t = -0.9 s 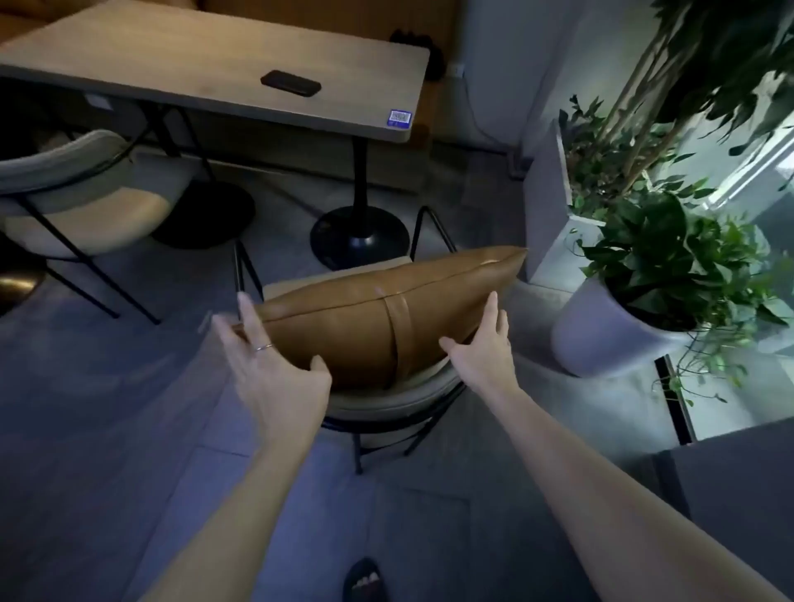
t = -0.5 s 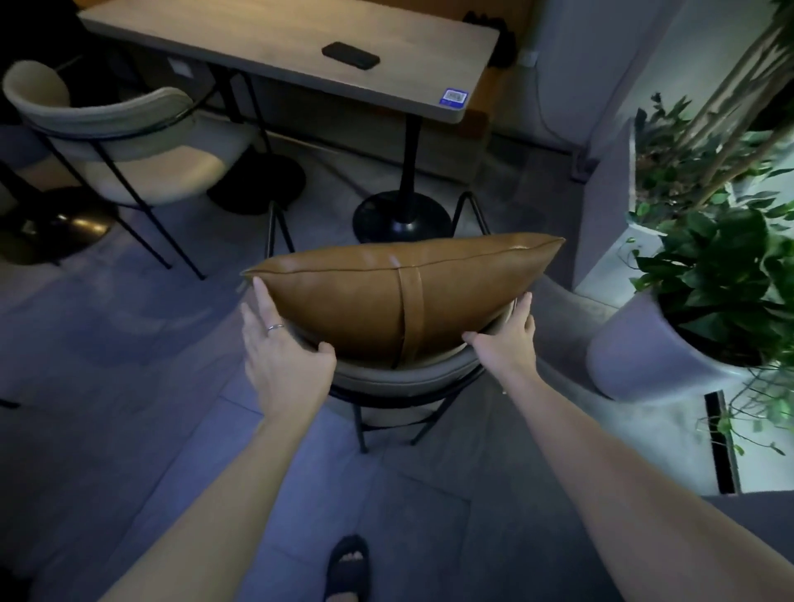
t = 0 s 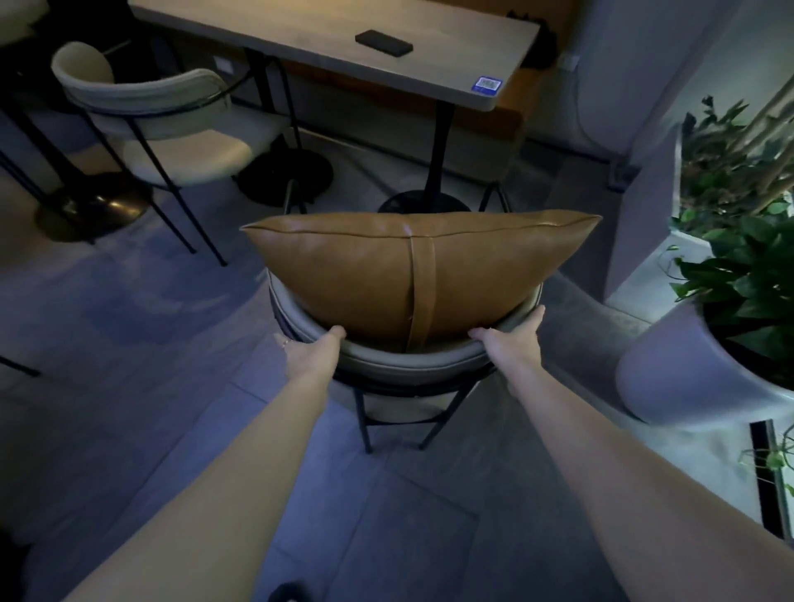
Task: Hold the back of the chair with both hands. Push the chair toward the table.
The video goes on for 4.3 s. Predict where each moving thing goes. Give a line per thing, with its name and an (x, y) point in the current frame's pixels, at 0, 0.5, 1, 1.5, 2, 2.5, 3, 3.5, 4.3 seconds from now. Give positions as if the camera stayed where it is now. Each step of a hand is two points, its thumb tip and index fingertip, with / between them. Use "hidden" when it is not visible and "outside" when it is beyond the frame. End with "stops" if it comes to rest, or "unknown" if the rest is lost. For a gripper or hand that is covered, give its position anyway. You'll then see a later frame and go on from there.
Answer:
gray padded chair with black metal frame: (407, 369) (399, 361) (358, 327) (340, 290) (340, 282) (340, 280) (335, 281) (327, 273) (324, 236)
brown leather cushion: (417, 276) (412, 273) (371, 249) (361, 221) (357, 213) (356, 213) (361, 217) (354, 207) (348, 175)
left hand: (340, 327)/(274, 332) (338, 327)/(299, 313) (296, 287)/(274, 271) (288, 247)/(269, 233) (289, 239)/(250, 229) (286, 238)/(266, 229) (286, 236)/(265, 226) (278, 228)/(266, 220) (284, 193)/(272, 186)
right hand: (472, 329)/(545, 307) (465, 329)/(519, 305) (416, 304)/(477, 293) (395, 271)/(462, 267) (398, 262)/(462, 261) (404, 264)/(456, 252) (408, 266)/(447, 251) (398, 261)/(436, 245) (387, 226)/(432, 218)

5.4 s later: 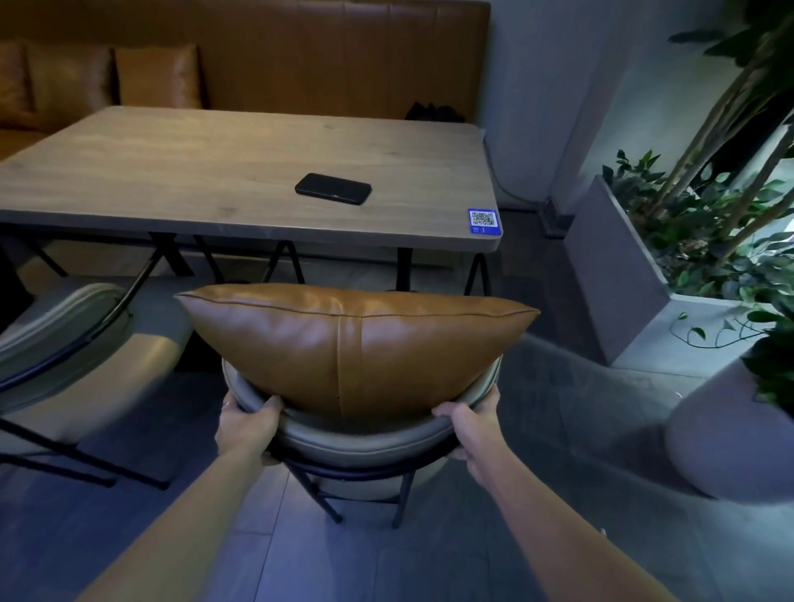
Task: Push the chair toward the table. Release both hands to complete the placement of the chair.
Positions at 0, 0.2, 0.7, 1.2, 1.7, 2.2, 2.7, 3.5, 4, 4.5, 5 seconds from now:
gray padded chair with black metal frame: (359, 447) (354, 447) (357, 457) (350, 442) (344, 436) (348, 436) (356, 438) (358, 440) (356, 439) (347, 441) (344, 440)
brown leather cushion: (351, 350) (351, 350) (359, 357) (349, 347) (338, 340) (339, 340) (343, 341) (364, 341) (368, 342) (357, 343) (356, 343)
left hand: (280, 400)/(257, 395) (282, 402)/(258, 395) (286, 409)/(267, 401) (279, 395)/(261, 390) (277, 387)/(258, 381) (277, 387)/(257, 380) (281, 392)/(262, 386) (284, 390)/(246, 377) (286, 391)/(252, 382) (261, 369)/(249, 376) (264, 345)/(263, 298)
right hand: (434, 410)/(481, 380) (435, 413)/(477, 382) (444, 422)/(484, 390) (433, 408)/(478, 378) (429, 405)/(478, 377) (431, 405)/(484, 376) (435, 405)/(482, 377) (434, 407)/(475, 378) (440, 404)/(488, 387) (438, 374)/(461, 392) (445, 364)/(451, 304)

